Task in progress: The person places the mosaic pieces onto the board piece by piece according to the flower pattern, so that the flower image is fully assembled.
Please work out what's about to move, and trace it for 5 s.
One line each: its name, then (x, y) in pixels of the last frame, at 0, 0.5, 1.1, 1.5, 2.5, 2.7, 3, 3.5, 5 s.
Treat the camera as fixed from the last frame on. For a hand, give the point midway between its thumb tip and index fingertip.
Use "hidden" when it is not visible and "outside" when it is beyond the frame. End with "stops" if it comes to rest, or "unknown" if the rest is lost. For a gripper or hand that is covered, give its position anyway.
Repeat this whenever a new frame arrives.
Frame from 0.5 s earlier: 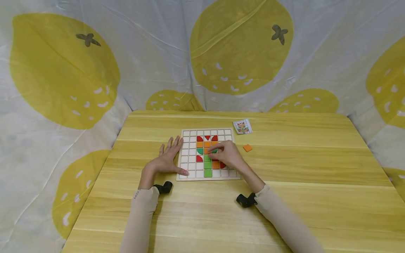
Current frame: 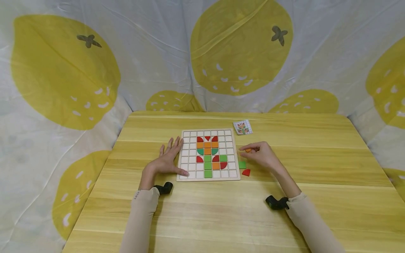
green square mosaic piece: (242, 165) (242, 165) (244, 160) (243, 159) (209, 158) (199, 158) (195, 158) stops
right hand: (236, 153) (241, 162) (242, 161) (242, 160) (207, 159) (197, 159) (192, 160) (190, 160) (243, 143)

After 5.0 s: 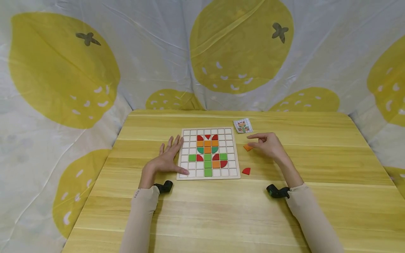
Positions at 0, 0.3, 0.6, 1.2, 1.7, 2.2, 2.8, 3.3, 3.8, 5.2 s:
orange square mosaic piece: (247, 147) (247, 147) (245, 147) (244, 148) (217, 157) (201, 164) stops
right hand: (243, 142) (247, 144) (244, 148) (243, 149) (215, 159) (198, 166) (197, 166) (196, 167) (202, 164) (247, 164)

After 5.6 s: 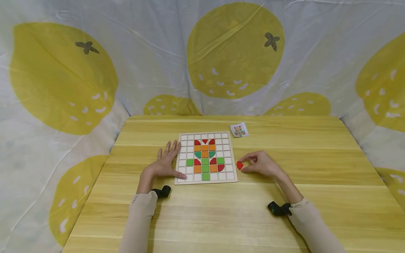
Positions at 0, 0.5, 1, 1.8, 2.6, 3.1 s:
red quarter-circle mosaic piece: (240, 165) (239, 163) (235, 160) (190, 169) stops
right hand: (237, 168) (237, 167) (233, 162) (188, 171) stops

